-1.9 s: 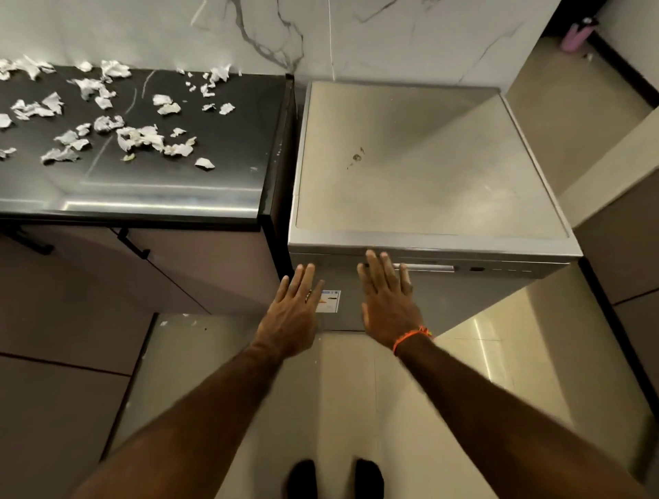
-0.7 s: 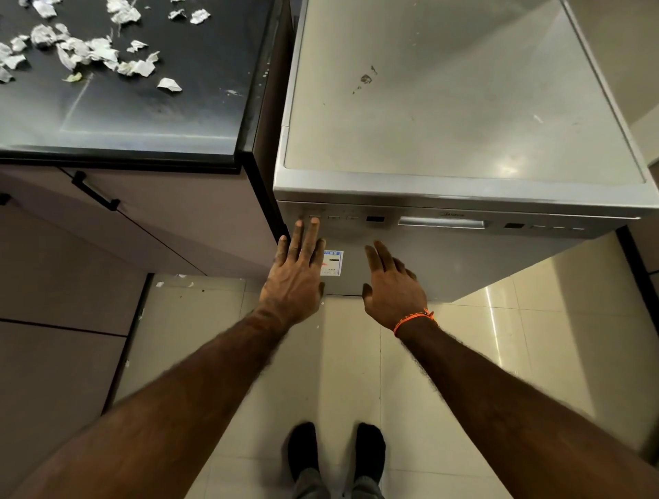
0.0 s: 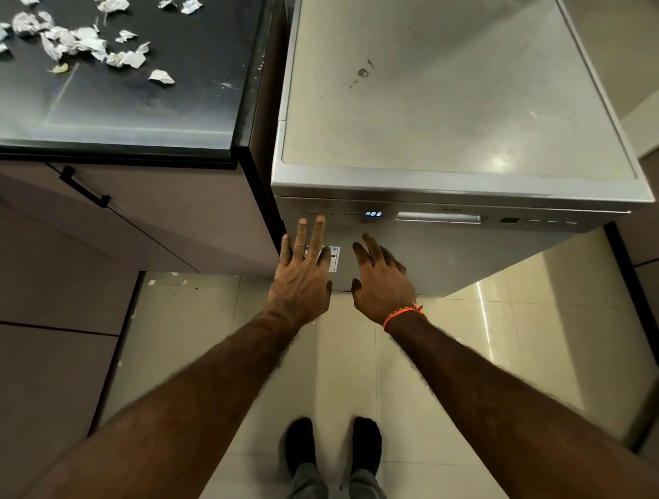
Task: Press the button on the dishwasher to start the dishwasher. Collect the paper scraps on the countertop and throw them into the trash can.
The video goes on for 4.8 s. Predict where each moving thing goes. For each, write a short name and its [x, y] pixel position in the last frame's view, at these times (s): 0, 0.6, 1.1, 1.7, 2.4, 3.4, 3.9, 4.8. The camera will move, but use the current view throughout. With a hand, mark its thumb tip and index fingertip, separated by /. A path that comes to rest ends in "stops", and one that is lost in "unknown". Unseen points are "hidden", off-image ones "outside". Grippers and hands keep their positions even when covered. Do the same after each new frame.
left hand: [332, 283]/[326, 242] [335, 280]/[334, 228] [340, 284]/[331, 250] [344, 288]/[330, 258] [447, 307]/[451, 257] [499, 285]/[503, 234] [489, 301]/[483, 248] [283, 267]/[242, 202]
right hand: [354, 284]/[357, 243] [373, 278]/[381, 236] [375, 280]/[382, 238] [373, 280]/[380, 239] [488, 287]/[503, 246] [530, 284]/[543, 258] [522, 289]/[522, 252] [345, 244]/[326, 194]

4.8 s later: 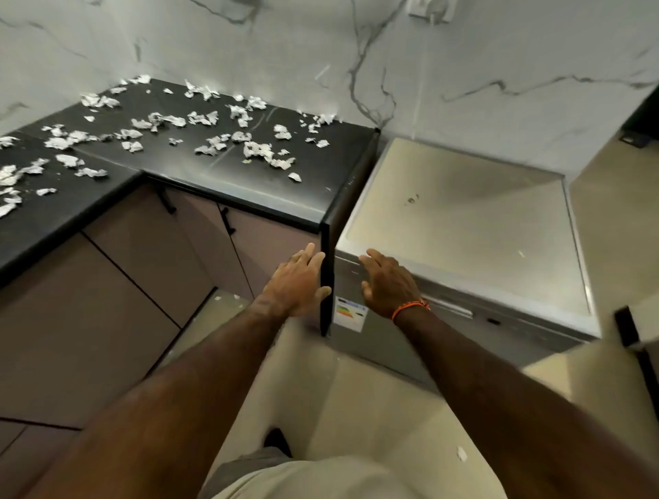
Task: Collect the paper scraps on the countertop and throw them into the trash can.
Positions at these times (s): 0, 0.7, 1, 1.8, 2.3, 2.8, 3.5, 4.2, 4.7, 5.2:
white paper scraps: [211, 139] [211, 139] [211, 139] [227, 128] [234, 134] [237, 139] [238, 143] [233, 128] [202, 124] [204, 125]
left hand: [329, 289]/[320, 251] [267, 207]/[259, 183] [256, 188]/[248, 175] [240, 160]/[233, 138] [278, 152]/[282, 136] [287, 134]/[285, 125] [250, 126]/[242, 125] [240, 134]/[234, 125] [195, 133]/[195, 125] [197, 139]/[195, 131]
right hand: [366, 289]/[364, 260] [298, 202]/[312, 191] [279, 179]/[301, 171] [260, 143]/[272, 141] [302, 137]/[316, 135] [307, 116]/[315, 119] [257, 116]/[255, 115] [277, 126]/[287, 128] [219, 124]/[224, 123] [221, 139]/[242, 138]

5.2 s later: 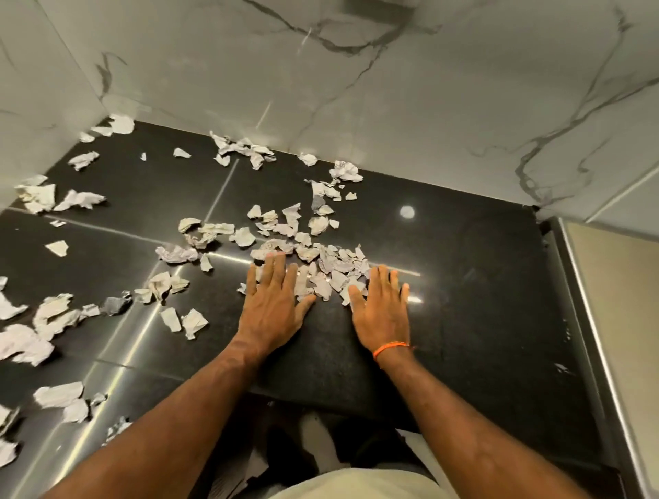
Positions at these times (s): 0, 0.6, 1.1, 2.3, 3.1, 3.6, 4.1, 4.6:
white paper scraps: [324, 268] [293, 245] [300, 262] [252, 256] [209, 271] [214, 264] [209, 285] [197, 316]
left hand: [312, 294]/[290, 263] [295, 272]/[261, 234] [313, 223]/[296, 199] [263, 266]/[232, 238] [210, 325]/[176, 293] [118, 379]/[81, 359] outside outside
right hand: [354, 286]/[376, 269] [331, 214]/[347, 201] [314, 183]/[314, 172] [267, 237]/[264, 221] [243, 303]/[265, 261] [157, 350]/[158, 306] [92, 405]/[96, 349] outside

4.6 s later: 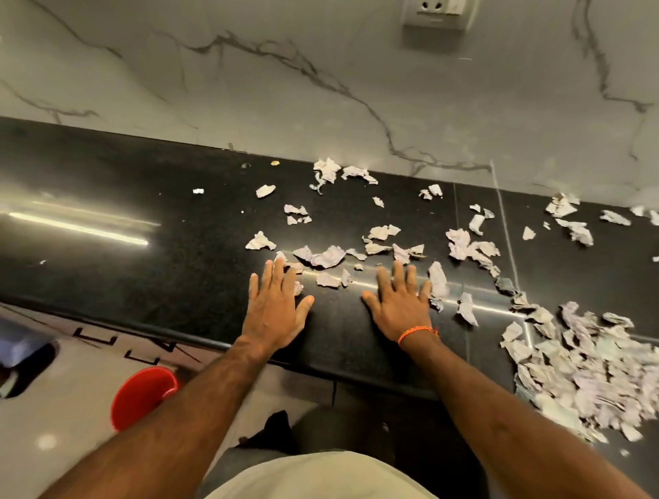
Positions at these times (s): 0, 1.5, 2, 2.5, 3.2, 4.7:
white paper scraps: [582, 370] [351, 217] [376, 217] [412, 209] [370, 234] [439, 259]
left hand: [309, 297]/[288, 269] [218, 201]/[200, 186] [277, 172]/[265, 156] [287, 182]/[290, 172] [327, 207]/[332, 200] [394, 219]/[396, 208]
right hand: [366, 291]/[382, 269] [237, 214]/[252, 197] [297, 201]/[319, 193] [315, 174]/[315, 165] [381, 215]/[393, 210] [449, 222]/[454, 218]

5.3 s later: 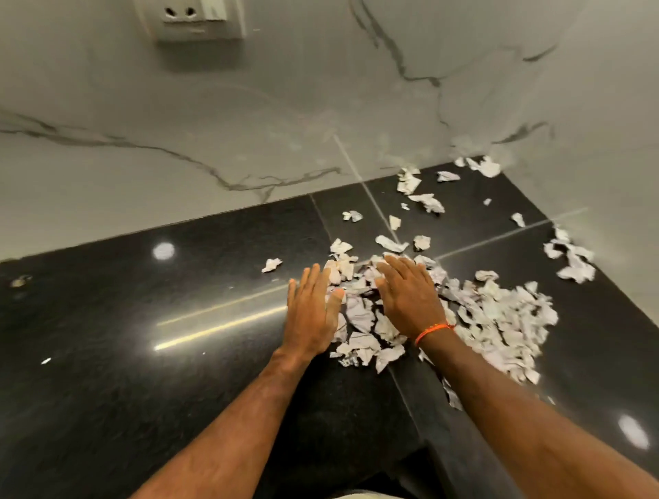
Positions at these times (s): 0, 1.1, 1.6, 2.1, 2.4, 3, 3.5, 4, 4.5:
white paper scraps: [453, 314] [434, 312] [443, 307] [413, 308] [434, 319] [462, 307] [471, 300] [443, 298] [425, 294]
left hand: [338, 291]/[328, 268] [409, 331]/[372, 286] [440, 367]/[410, 313] [512, 351]/[495, 291] [534, 319]/[514, 262] [505, 235]/[495, 206] [474, 182]/[469, 163] [459, 191]/[458, 182] [428, 201]/[427, 184]
right hand: [380, 279]/[380, 264] [436, 372]/[474, 346] [477, 344]/[500, 331] [518, 297]/[540, 287] [555, 260]/[582, 255] [536, 223]/[532, 215] [483, 171]/[488, 157] [464, 179]/[456, 168] [434, 196]/[427, 181]

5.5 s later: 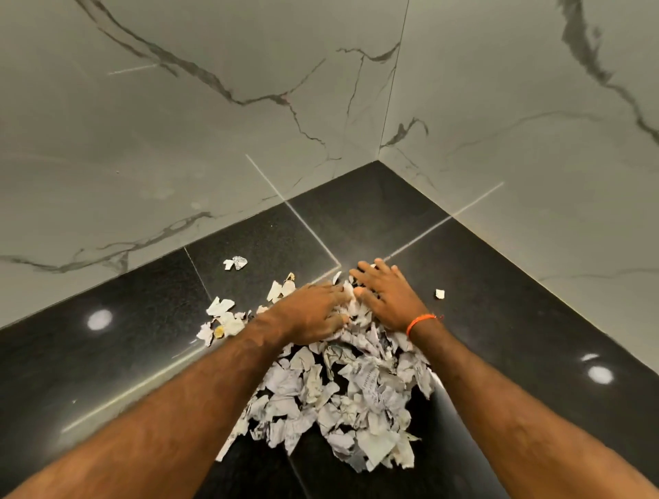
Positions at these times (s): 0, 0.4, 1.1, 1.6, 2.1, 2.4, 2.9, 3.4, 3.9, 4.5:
white paper scraps: [340, 381] [322, 380] [300, 370] [316, 397] [331, 394] [346, 389] [351, 390] [311, 402] [322, 415] [319, 418]
left hand: [348, 313]/[354, 294] [291, 299]/[292, 286] [251, 291]/[246, 262] [268, 352]/[268, 329] [321, 334]/[302, 291] [352, 325]/[341, 291] [373, 326]/[349, 288] [287, 305]/[276, 292] [305, 359]/[279, 314] [311, 489]/[274, 381]
right hand: [357, 289]/[352, 271] [326, 286]/[328, 273] [272, 280]/[264, 269] [281, 313]/[280, 311] [337, 288]/[330, 275] [384, 292]/[369, 280] [391, 307]/[389, 284] [334, 303]/[323, 300] [312, 317]/[317, 308] [368, 382]/[395, 340]

